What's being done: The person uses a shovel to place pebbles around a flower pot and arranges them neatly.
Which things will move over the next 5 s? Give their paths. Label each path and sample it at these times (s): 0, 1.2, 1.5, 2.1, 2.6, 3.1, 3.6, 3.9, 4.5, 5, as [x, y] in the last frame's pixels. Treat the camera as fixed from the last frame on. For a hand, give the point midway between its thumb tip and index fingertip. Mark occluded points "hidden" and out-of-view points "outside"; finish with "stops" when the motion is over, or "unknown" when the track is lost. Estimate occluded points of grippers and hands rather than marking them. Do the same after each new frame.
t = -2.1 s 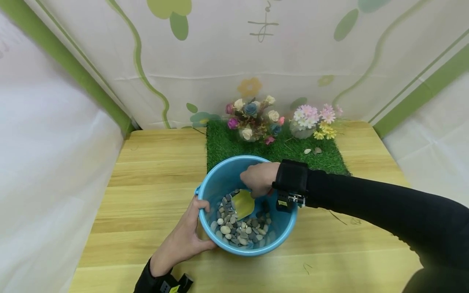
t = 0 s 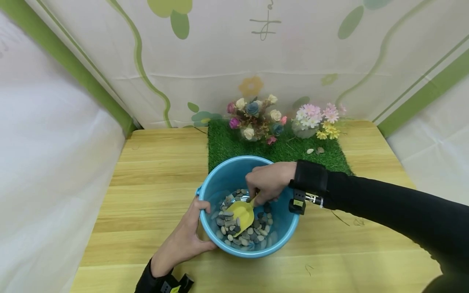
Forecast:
yellow plastic shovel: [244, 213] [244, 212] [251, 205] [275, 173] [306, 150] [315, 148] [302, 154] [292, 154] [282, 153] [280, 152]
small heap of gray and white pebbles: [229, 221] [229, 223] [231, 215] [254, 177] [288, 148] [300, 144] [289, 150] [279, 151] [272, 152] [269, 153]
right hand: [260, 207] [261, 204] [270, 197] [301, 171] [336, 156] [342, 158] [324, 162] [311, 161] [298, 158] [297, 157]

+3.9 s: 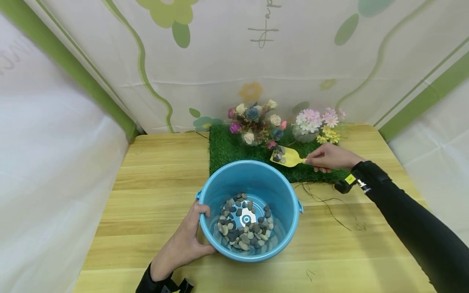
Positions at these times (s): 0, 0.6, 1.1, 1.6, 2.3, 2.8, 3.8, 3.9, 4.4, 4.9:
yellow plastic shovel: [292, 158] [282, 157] [280, 156] [279, 155] [291, 150] [309, 137] [251, 194] [251, 195] [256, 200] [256, 203]
small heap of gray and white pebbles: [278, 155] [271, 156] [268, 157] [264, 157] stops
right hand: [311, 165] [298, 162] [297, 160] [296, 158] [314, 157] [338, 146] [265, 185] [261, 187] [257, 188] [259, 195]

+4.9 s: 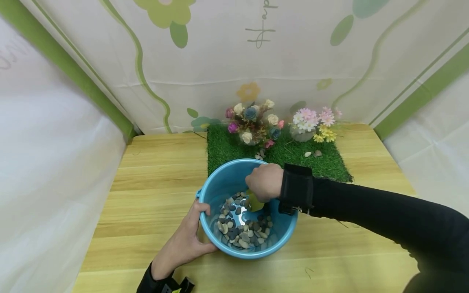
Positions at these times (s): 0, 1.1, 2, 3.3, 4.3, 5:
yellow plastic shovel: [255, 201] [250, 201] hidden [244, 210] [241, 210] [238, 216]

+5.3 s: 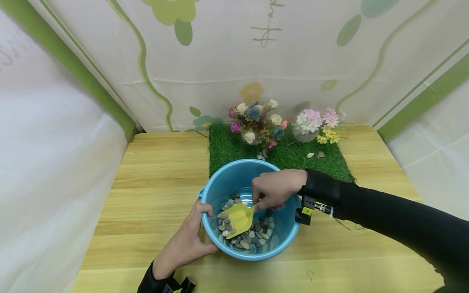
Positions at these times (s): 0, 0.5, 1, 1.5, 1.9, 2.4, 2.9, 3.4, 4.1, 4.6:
yellow plastic shovel: [242, 217] [243, 218] [246, 217] [247, 218] [251, 215] [260, 200] [293, 163] [321, 155] [338, 156] [337, 157]
small heap of gray and beige pebbles: [226, 224] [226, 226] [226, 226] [227, 228] [230, 223] [239, 206] [272, 161] [304, 149] [325, 151] [324, 151]
right hand: [261, 214] [269, 211] [271, 212] [270, 211] [273, 208] [287, 195] [323, 167] [351, 164] [364, 168] [358, 166]

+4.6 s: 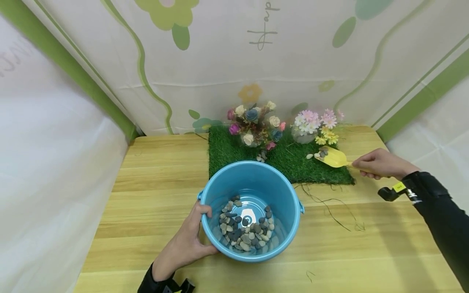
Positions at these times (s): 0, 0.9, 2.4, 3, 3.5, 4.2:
yellow plastic shovel: [336, 158] [334, 156] [331, 164] [308, 166] [301, 173] [298, 174]
right hand: [357, 166] [355, 164] [352, 178] [325, 184] [314, 191] [306, 198]

